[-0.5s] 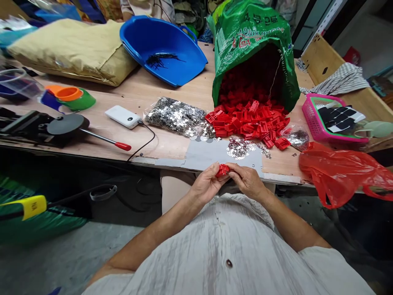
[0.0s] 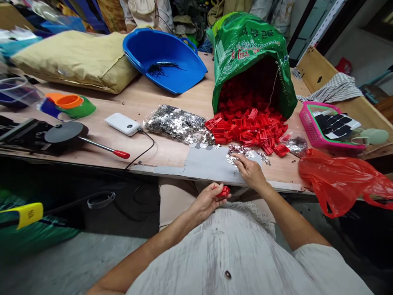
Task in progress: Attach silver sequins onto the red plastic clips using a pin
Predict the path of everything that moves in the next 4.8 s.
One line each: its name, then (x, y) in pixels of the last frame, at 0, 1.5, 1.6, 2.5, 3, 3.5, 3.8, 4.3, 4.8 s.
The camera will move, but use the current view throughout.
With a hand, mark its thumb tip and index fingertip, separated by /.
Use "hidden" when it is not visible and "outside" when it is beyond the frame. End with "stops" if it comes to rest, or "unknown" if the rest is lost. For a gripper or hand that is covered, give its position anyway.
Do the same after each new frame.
red plastic clip: hidden (227, 175) (228, 175) (228, 175) (228, 179) (228, 178) (230, 183) (230, 187) (228, 181)
yellow-handled pin tool: hidden hidden hidden (255, 170) (239, 177) (247, 173) (244, 176) (244, 180) hidden
left hand: (224, 184)/(220, 189) (231, 181)/(222, 171) (232, 182)/(223, 171) (233, 184)/(228, 170) (233, 184)/(234, 174) (232, 185)/(231, 174) (235, 188)/(235, 178) (235, 195)/(234, 182) (231, 187)/(228, 176)
right hand: (235, 162)/(231, 156) (270, 163)/(269, 161) (270, 164)/(269, 162) (253, 173)/(252, 171) (237, 180)/(232, 181) (238, 176)/(238, 176) (233, 181)/(239, 179) (237, 188)/(239, 183) (249, 161)/(249, 161)

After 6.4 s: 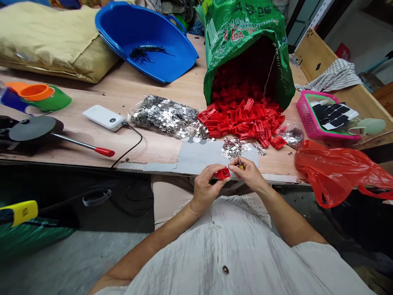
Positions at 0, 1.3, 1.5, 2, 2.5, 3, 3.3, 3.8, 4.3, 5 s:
red plastic clip: (222, 174) (222, 174) (221, 173) (223, 176) (220, 172) (223, 175) (219, 165) (219, 165) (219, 165) (215, 169)
yellow-handled pin tool: (240, 165) (238, 168) (238, 168) (238, 169) (237, 168) (237, 173) (235, 167) (230, 171) (225, 170) hidden
left hand: (229, 179)/(225, 169) (228, 179)/(225, 169) (227, 179)/(224, 168) (228, 180)/(227, 171) (227, 178)/(223, 167) (229, 180)/(225, 170) (222, 172)/(223, 163) (221, 170)/(227, 162) (221, 170)/(225, 164) (216, 165)/(214, 168)
right hand: (229, 167)/(231, 168) (228, 170)/(229, 169) (229, 171)/(230, 169) (228, 169)/(233, 173) (227, 169)/(233, 171) (229, 175)/(234, 174) (233, 168)/(228, 166) (230, 172)/(225, 171) (228, 173)/(224, 173) (228, 176)/(221, 164)

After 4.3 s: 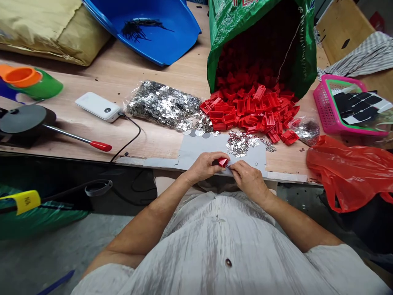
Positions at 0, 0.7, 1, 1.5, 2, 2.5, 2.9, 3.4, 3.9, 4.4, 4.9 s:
red plastic clip: (223, 162) (220, 169) (223, 174) (225, 173) (219, 181) hidden hidden hidden hidden hidden hidden
red plastic clip: hidden hidden hidden hidden hidden (267, 136) (232, 175) (220, 164) (220, 168) (225, 175) (226, 176)
yellow-handled pin tool: (230, 167) hidden hidden hidden hidden hidden hidden hidden (263, 159) (239, 172) (249, 168)
left hand: (226, 168)/(230, 162) (220, 166)/(218, 168) (221, 167)/(217, 175) (221, 167)/(220, 174) (222, 183)/(218, 177) (231, 188)/(231, 176) (236, 181)/(237, 169) (220, 168)/(217, 157) (224, 176)/(220, 161) (228, 180)/(231, 168) (229, 182)/(230, 170)
right hand: (233, 171)/(228, 170) (233, 177)/(226, 162) (231, 179)/(223, 167) (236, 175)/(225, 166) (264, 135)/(265, 124) (262, 140)/(261, 138) (242, 173)/(239, 172) (277, 149)/(275, 145) (258, 159)/(257, 159) (235, 173)/(229, 173) (237, 171)/(238, 170)

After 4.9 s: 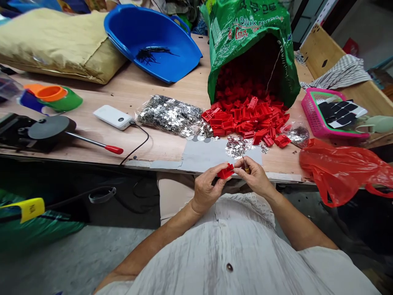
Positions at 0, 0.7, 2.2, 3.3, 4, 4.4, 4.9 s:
red plastic clip: (225, 171) (225, 176) (217, 171) (222, 166) (223, 166) (219, 159) (221, 161)
yellow-handled pin tool: (246, 166) (247, 171) hidden (238, 170) (239, 170) (238, 168) (237, 167)
left hand: (229, 177)/(229, 166) (227, 180)/(225, 170) (215, 174)/(216, 163) (223, 167)/(222, 153) (224, 170)/(223, 158) (222, 166)/(215, 156) (225, 167)/(228, 156)
right hand: (235, 168)/(237, 168) (235, 172)/(238, 171) (238, 156)/(237, 156) (231, 170)/(229, 172) (229, 177)/(228, 173) (238, 164)/(230, 158) (236, 168)/(230, 165)

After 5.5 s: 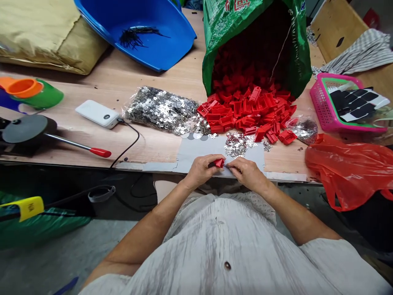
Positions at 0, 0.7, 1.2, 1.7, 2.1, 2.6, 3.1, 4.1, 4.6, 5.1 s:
red plastic clip: (219, 163) (217, 169) (220, 174) (217, 189) hidden hidden hidden hidden hidden hidden
red plastic clip: hidden hidden hidden (261, 136) (263, 134) (229, 180) (226, 182) (226, 173) (226, 175) (225, 178)
yellow-handled pin tool: (230, 167) hidden hidden hidden hidden hidden (273, 147) (264, 157) (242, 174) (247, 170)
left hand: (222, 169)/(227, 160) (217, 167)/(214, 166) (216, 167)/(218, 173) (223, 187)/(219, 185) (228, 194)/(229, 184) (235, 187)/(230, 175) (231, 188)/(222, 178) (231, 182)/(224, 170) (231, 180)/(230, 169) (232, 183)/(229, 171)
right hand: (231, 168)/(226, 168) (231, 173)/(223, 161) (229, 175)/(221, 168) (262, 142)/(263, 132) (266, 134)/(262, 128) (246, 164)/(243, 161) (270, 146)/(267, 144) (259, 158)/(258, 156) (237, 175)/(233, 176) (237, 174)/(234, 173)

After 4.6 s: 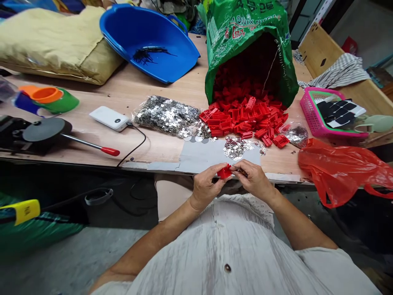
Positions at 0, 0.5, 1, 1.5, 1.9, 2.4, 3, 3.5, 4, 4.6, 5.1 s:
red plastic clip: (225, 171) (224, 173) (224, 179) (227, 183) (221, 174) (221, 172) (225, 171) (223, 170) (219, 167) stops
yellow-handled pin tool: (239, 170) (244, 167) (240, 174) (242, 175) (255, 150) (250, 158) (242, 168) (243, 170) (235, 163) (231, 170) (230, 170)
left hand: (229, 176)/(228, 166) (230, 178)/(227, 167) (230, 186)/(230, 174) (230, 192)/(229, 179) (223, 180)/(219, 170) (224, 177)/(220, 167) (230, 179)/(231, 163) (226, 175)/(224, 160) (225, 174)/(222, 164) (224, 172)/(228, 160) (223, 172)/(227, 162)
right hand: (234, 172)/(231, 173) (235, 171)/(232, 170) (230, 180)/(236, 176) (234, 186)/(237, 179) (247, 154)/(247, 155) (251, 149)/(251, 149) (229, 171)/(233, 168) (233, 171)/(234, 169) (234, 166)/(229, 162) (231, 170)/(226, 169) (231, 171)/(226, 170)

